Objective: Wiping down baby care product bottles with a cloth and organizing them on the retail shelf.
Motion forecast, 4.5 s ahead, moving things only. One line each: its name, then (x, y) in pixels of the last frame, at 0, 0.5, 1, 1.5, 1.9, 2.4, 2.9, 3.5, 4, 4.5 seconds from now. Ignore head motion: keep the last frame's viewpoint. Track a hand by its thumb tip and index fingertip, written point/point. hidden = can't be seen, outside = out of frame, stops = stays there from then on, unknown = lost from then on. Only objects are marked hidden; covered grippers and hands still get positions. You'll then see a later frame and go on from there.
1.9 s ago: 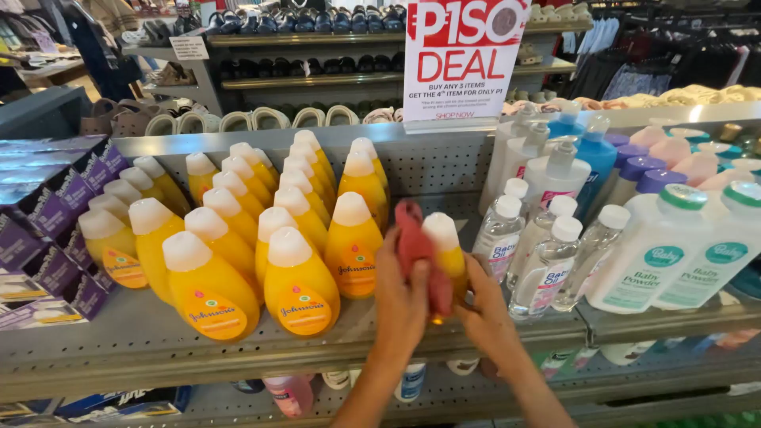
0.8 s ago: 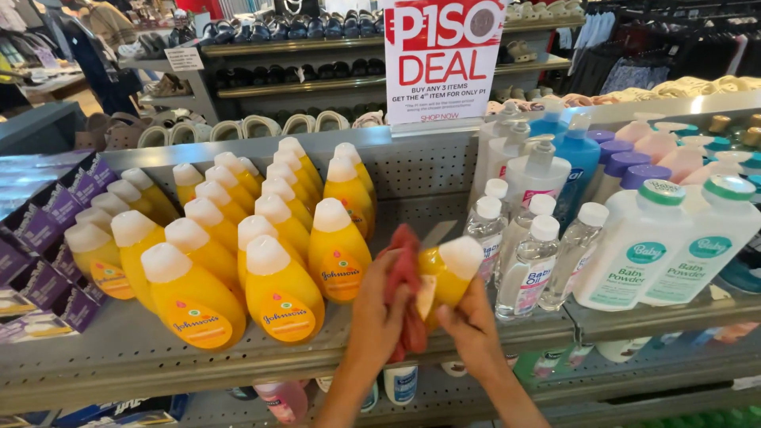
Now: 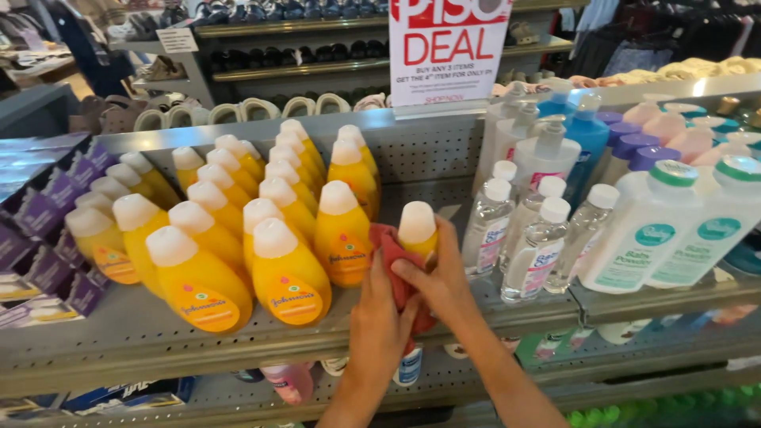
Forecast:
red cleaning cloth: (398, 271) (414, 291) (397, 290) (451, 343) outside outside outside outside outside outside
yellow baby shampoo bottle: (417, 244) (408, 226) (369, 202) (393, 198) stops
left hand: (418, 300)/(379, 250) (408, 306)/(397, 272) (385, 303)/(374, 261) (458, 365)/(455, 310) outside outside outside outside outside outside
right hand: (398, 268)/(421, 217) (402, 221)/(402, 177) (369, 196)/(366, 161) (477, 337)/(469, 299) outside outside outside outside outside unknown

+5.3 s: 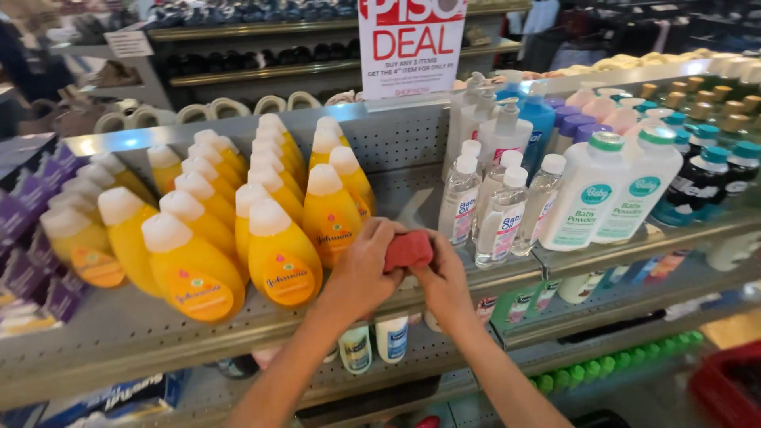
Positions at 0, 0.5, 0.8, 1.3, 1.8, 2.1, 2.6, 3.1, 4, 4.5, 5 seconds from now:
red cleaning cloth: (408, 251) (392, 258) (354, 283) (354, 283) (354, 283) (354, 283) (354, 283) (354, 283) (354, 283) (354, 283) (321, 304)
yellow baby shampoo bottle: (353, 184) (353, 184) (353, 184) (357, 170) (502, 232) (632, 389) outside outside outside stops
yellow baby shampoo bottle: (332, 214) (332, 214) (340, 221) (340, 218) (435, 265) (595, 409) outside outside outside stops
left hand: (404, 274)/(406, 232) (370, 287)/(385, 244) (331, 198)/(341, 173) (335, 188)/(344, 171) (407, 269)/(440, 228) (569, 393)/(600, 378) outside outside (601, 407)/(606, 397) (418, 285)/(426, 271) (359, 251)/(362, 249)
right hand: (411, 256)/(414, 232) (416, 269)/(403, 227) (371, 205)/(374, 157) (362, 189)/(356, 154) (499, 274)/(527, 207) (613, 418)/(637, 371) outside outside (607, 416)/(610, 393) (438, 277)/(433, 253) (348, 196)/(343, 169)

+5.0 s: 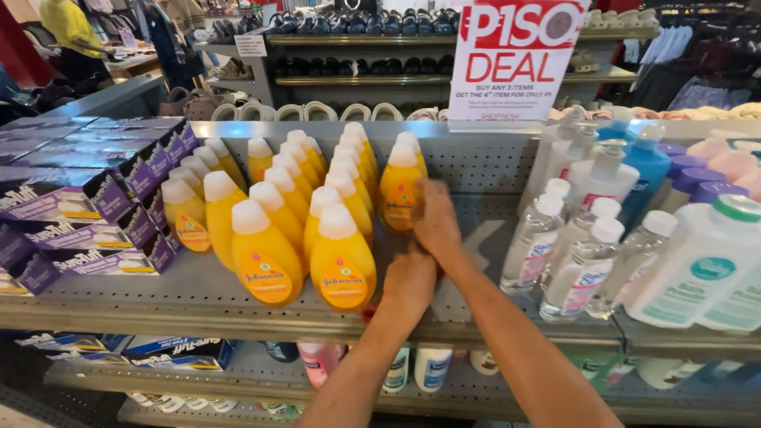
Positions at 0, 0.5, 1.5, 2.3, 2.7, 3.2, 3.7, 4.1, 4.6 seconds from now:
red cleaning cloth: (371, 311) (423, 255) (467, 369) (444, 420) outside outside outside outside outside
yellow baby shampoo bottle: (402, 188) (412, 191) (481, 313) (506, 394) (534, 401) outside outside outside hidden
left hand: (418, 267)/(421, 266) (415, 245)/(417, 223) (469, 334)/(449, 283) (438, 407)/(440, 381) (503, 426)/(494, 385) outside outside outside outside
right hand: (417, 209)/(417, 182) (409, 210)/(428, 194) (508, 326)/(475, 311) (519, 415)/(500, 382) outside/(525, 381) outside outside outside outside

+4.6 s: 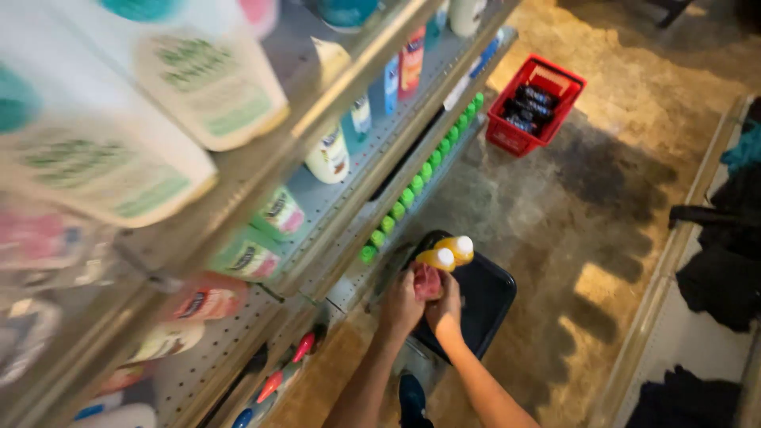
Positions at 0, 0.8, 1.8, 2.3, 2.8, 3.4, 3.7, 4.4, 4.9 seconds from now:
red cleaning cloth: (426, 282) outside hidden outside outside outside outside outside outside
right hand: (428, 291)/(441, 270) outside outside outside outside outside outside outside outside

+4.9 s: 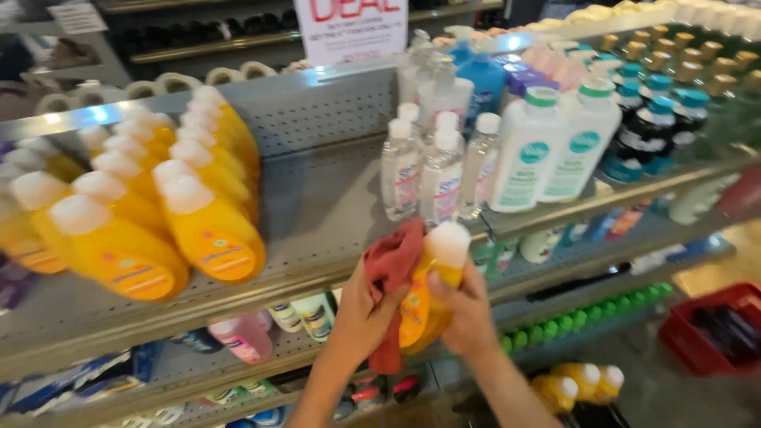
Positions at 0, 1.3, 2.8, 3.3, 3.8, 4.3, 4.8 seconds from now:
red cleaning cloth: (392, 279) (556, 408) (378, 302) (185, 216) (214, 226) (298, 235) (332, 273)
yellow baby shampoo bottle: (430, 289) (572, 423) hidden hidden hidden hidden hidden
yellow baby shampoo bottle: (214, 232) (214, 232) (214, 232) (215, 230) (261, 182) (344, 239) (376, 248)
left hand: (404, 288)/(398, 249) (550, 422)/(559, 398) (366, 329)/(372, 298) (213, 242)/(196, 221) (243, 253)/(201, 222) (303, 227)/(291, 186) (323, 273)/(326, 253)
right hand: (430, 282)/(429, 250) (550, 421)/(569, 411) (377, 317)/(384, 272) (230, 250)/(240, 217) (282, 228)/(284, 194) (368, 241)/(344, 235) (412, 240)/(384, 219)

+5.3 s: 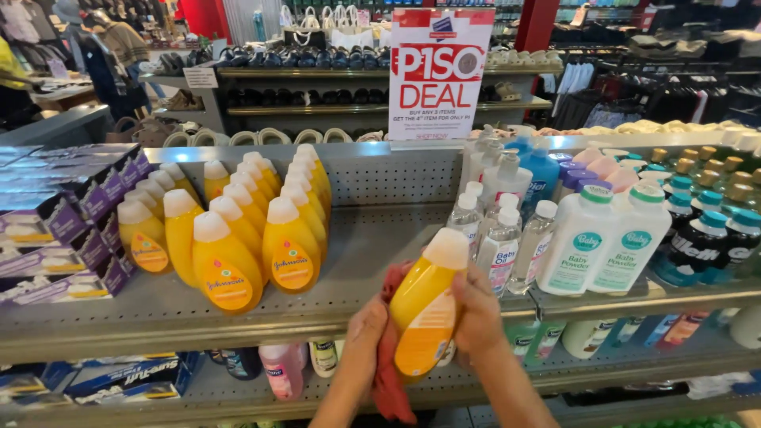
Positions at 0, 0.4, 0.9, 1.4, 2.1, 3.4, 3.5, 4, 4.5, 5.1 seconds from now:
red cleaning cloth: (391, 345) (404, 362) (445, 324) outside outside (456, 346) (392, 321) (263, 297) (303, 313) (353, 262)
yellow baby shampoo bottle: (427, 304) (443, 316) (497, 344) outside outside hidden hidden hidden hidden hidden
yellow baby shampoo bottle: (290, 246) (290, 246) (290, 246) (290, 246) (290, 246) (290, 246) (290, 246) (258, 253) (313, 264) (361, 364)
left hand: (382, 307)/(405, 306) (403, 336)/(411, 309) (455, 358)/(439, 316) outside outside (460, 372)/(451, 332) (392, 343)/(384, 306) (263, 310)/(251, 282) (301, 291)/(300, 266) (346, 263)/(358, 245)
right hand: (454, 283)/(434, 255) (472, 291)/(452, 259) (500, 335)/(492, 307) outside outside (457, 385)/(464, 348) (400, 349)/(402, 316) (291, 284)/(301, 241) (345, 282)/(351, 248) (387, 323)/(370, 312)

